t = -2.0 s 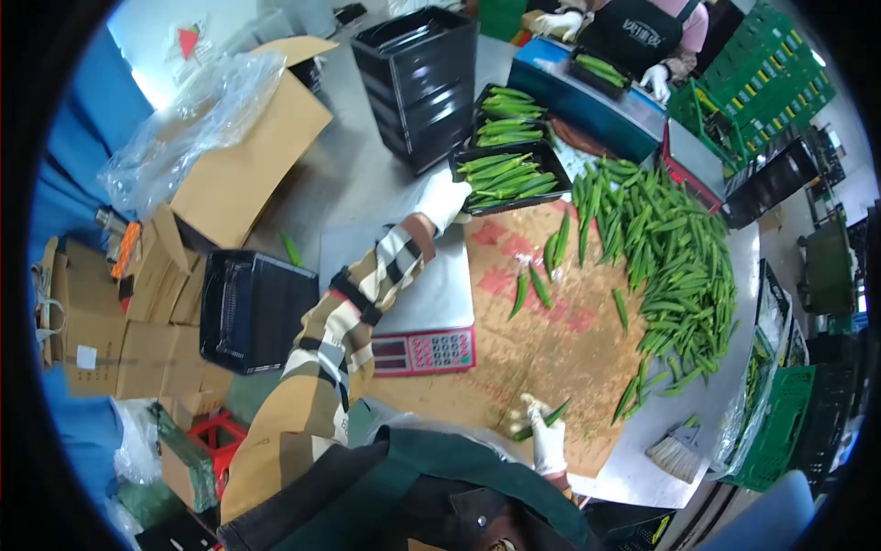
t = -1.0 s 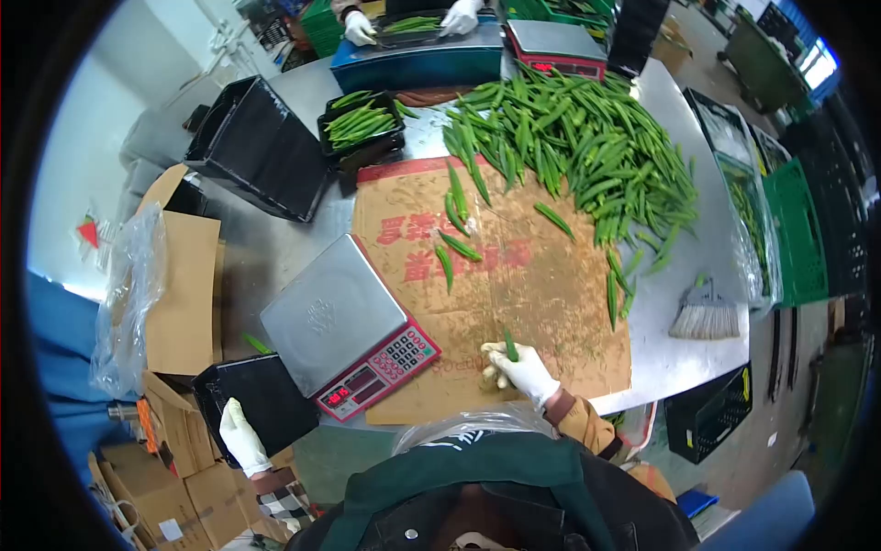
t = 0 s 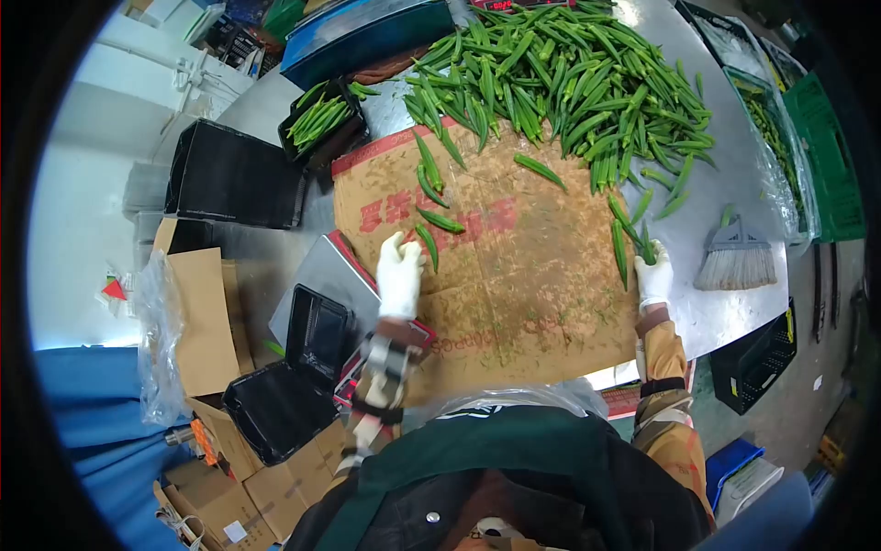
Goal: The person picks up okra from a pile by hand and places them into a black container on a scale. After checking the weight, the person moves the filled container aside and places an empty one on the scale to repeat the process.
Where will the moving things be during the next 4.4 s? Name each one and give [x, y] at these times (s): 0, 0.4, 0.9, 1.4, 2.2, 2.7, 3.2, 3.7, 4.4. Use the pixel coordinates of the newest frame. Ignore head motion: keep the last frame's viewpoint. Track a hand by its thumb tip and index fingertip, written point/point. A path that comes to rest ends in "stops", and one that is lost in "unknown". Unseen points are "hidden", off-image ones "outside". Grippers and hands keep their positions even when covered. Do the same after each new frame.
black plastic tray: [319, 335] [319, 335] [319, 335] [319, 335] [319, 335] [319, 335] [319, 335] [296, 335] [306, 307]
bunch of okra pods: [434, 234] [444, 222] [599, 302] [563, 63] [573, 92] [462, 238] [400, 325] [294, 392] [354, 357]
small handful of okra pods: [646, 247] [616, 253] [704, 243] [722, 170] [627, 95] [510, 232] [564, 274] [505, 303] [592, 265]
left hand: [416, 246]/[404, 236] [437, 229]/[427, 217] [605, 308]/[616, 289] [570, 77]/[569, 72] [581, 104]/[580, 87] [477, 239]/[470, 216] [419, 308]/[425, 291] [296, 388]/[288, 363] [370, 338]/[362, 322]
right hand: [641, 255]/[654, 241] [614, 266]/[626, 251] [693, 254]/[689, 244] [715, 162]/[715, 162] [619, 111]/[615, 104] [514, 241]/[509, 218] [550, 292]/[553, 278] [494, 321]/[501, 302] [577, 280]/[580, 268]

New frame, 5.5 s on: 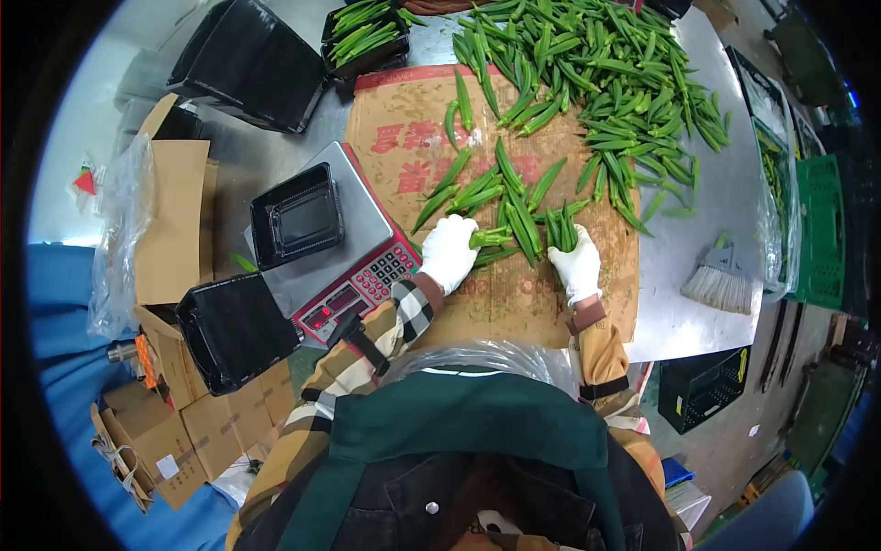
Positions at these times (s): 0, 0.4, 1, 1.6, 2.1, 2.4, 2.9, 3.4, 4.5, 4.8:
bunch of okra pods: [489, 238] [491, 265] [439, 254] [450, 241] [286, 206] [293, 220] stops
small handful of okra pods: [562, 231] [522, 211] [538, 214] [450, 271] hidden hidden hidden hidden hidden hidden
left hand: [473, 245]/[471, 228] [474, 257]/[474, 252] [445, 265]/[458, 250] [427, 266]/[427, 225] [260, 221]/[261, 180] [245, 222]/[246, 201] [197, 269]/[199, 258] [254, 192]/[237, 185] [358, 300]/[351, 284] [405, 336]/[403, 321]
right hand: [551, 245]/[567, 222] [519, 230]/[534, 199] [523, 226]/[538, 199] [451, 241]/[431, 236] [259, 205]/[261, 205] [416, 183]/[409, 187] [493, 197]/[479, 178] [629, 312]/[639, 307] [503, 252]/[516, 244] [363, 245]/[364, 215]

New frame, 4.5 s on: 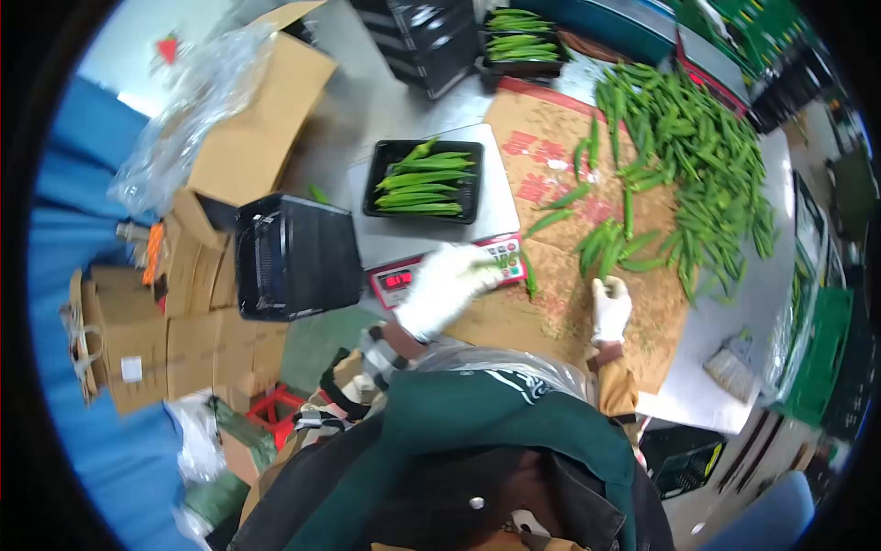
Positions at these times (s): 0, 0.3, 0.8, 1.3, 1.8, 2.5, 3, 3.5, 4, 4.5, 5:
black plastic tray: [423, 180] [423, 180] [423, 180] [426, 183] [536, 106] [533, 70] [527, 64] stops
black plastic tray: hidden hidden hidden hidden hidden hidden hidden [264, 254] [397, 182] [420, 204] [420, 204]
bunch of okra pods: [424, 182] [424, 182] [424, 182] [426, 183] [536, 107] [531, 69] stops
left hand: [492, 275]/[485, 259] [512, 325]/[506, 311] [499, 276]/[497, 260] [378, 194]/[375, 192] [489, 113]/[492, 117] [520, 88]/[502, 87] [460, 119]/[434, 96] [282, 245]/[284, 242] [416, 228]/[412, 211] [545, 275]/[548, 268] [573, 223]/[564, 212]
right hand: [593, 282]/[604, 279] [532, 227]/[546, 202] [582, 353]/[578, 353] [594, 371]/[604, 357] [573, 326]/[575, 331] [577, 320]/[577, 329] [577, 319]/[575, 330] [576, 319]/[574, 329] [575, 325]/[573, 329] [622, 284]/[625, 278] [650, 258]/[659, 254]

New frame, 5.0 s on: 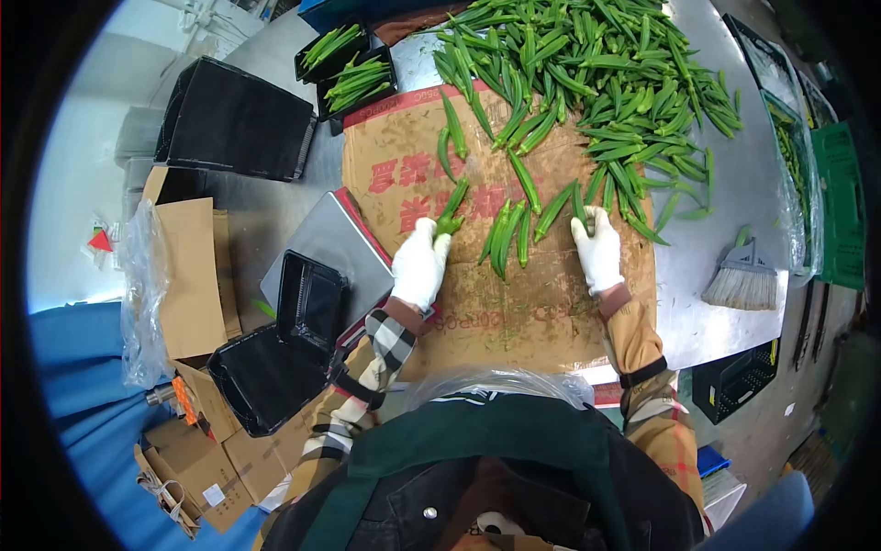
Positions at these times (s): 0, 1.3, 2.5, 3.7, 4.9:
bunch of okra pods: [447, 223] [456, 189] [507, 226] [459, 238] [487, 207]
few okra pods: [581, 209] [651, 326] [679, 135] hidden hidden
left hand: [451, 243]/[437, 236] [463, 199]/[452, 192] [515, 242]/[503, 220] [476, 255]/[467, 238] [492, 222]/[476, 209]
right hand: [569, 224]/[582, 212] [638, 334]/[647, 328] [664, 138]/[691, 129] [529, 303]/[520, 262] [612, 279]/[622, 260]

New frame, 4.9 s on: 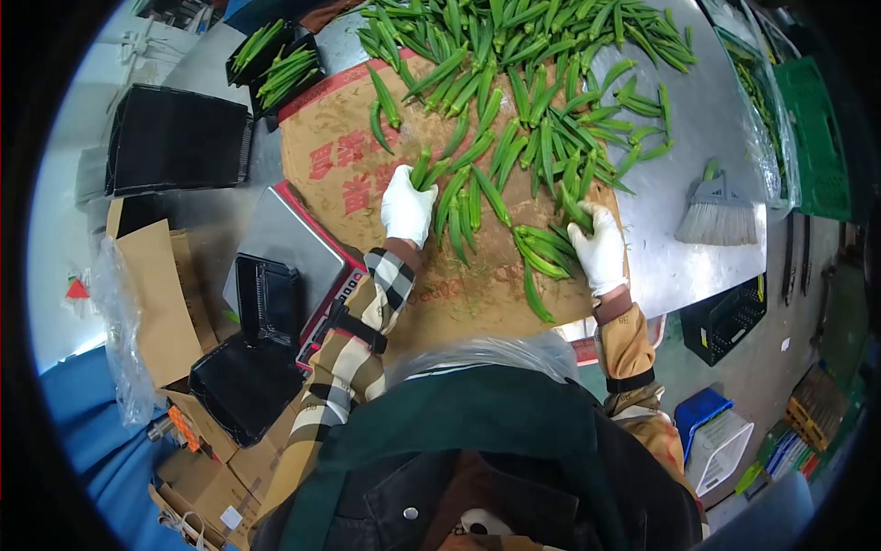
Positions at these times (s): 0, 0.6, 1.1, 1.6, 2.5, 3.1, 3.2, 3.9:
bunch of okra pods: [427, 172] [471, 205] [433, 247] [450, 283] [250, 329] stops
few okra pods: hidden hidden hidden hidden [498, 298] [529, 247] [536, 249] [272, 330]
left hand: [434, 186]/[415, 176] [464, 224]/[454, 210] [448, 251]/[453, 237] [448, 304]/[448, 265] [201, 334]/[205, 313] [281, 300]/[261, 279] [272, 307]/[263, 294] [287, 336]/[281, 317]
right hand: [570, 227]/[578, 205] [541, 253]/[542, 234] [528, 299]/[538, 278] [455, 290]/[449, 268] [491, 303]/[496, 278] [532, 271]/[541, 254] [537, 275]/[547, 258] [367, 358]/[343, 319]

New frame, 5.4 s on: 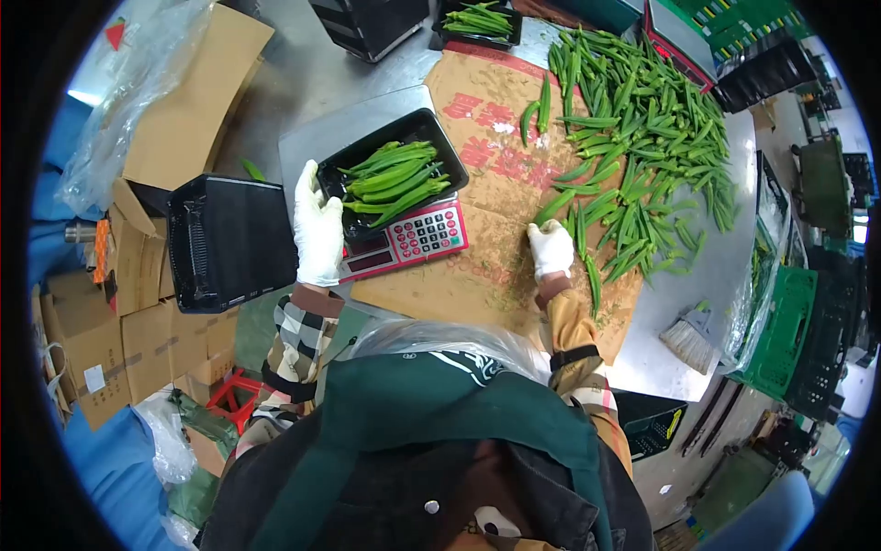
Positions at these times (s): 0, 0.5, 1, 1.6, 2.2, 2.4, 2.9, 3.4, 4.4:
black plastic tray: [390, 175] [388, 173] [465, 56] [478, 22] stops
black plastic tray: hidden hidden hidden hidden [196, 221] [153, 231] [403, 197] [495, 214] [468, 180]
bunch of okra pods: [394, 180] [389, 177] [465, 61] [477, 21] stops
pair of okra pods: hidden hidden [593, 285] [593, 285] [593, 285] [593, 285] [602, 256] [611, 244] [629, 245]
left hand: [337, 201]/[313, 163] [349, 215]/[346, 213] [414, 82]/[420, 85] [437, 32]/[428, 14] [201, 224]/[200, 218] [164, 233]/[159, 226] [433, 228]/[440, 207] [501, 227]/[512, 178] [614, 215]/[612, 201]
right hand: [529, 223]/[541, 225] [454, 193]/[454, 169] [509, 273]/[515, 257] [510, 268]/[517, 256] [518, 274]/[523, 262] [578, 285]/[590, 274] [595, 263]/[606, 257] [606, 257]/[613, 241] [631, 252]/[622, 247]

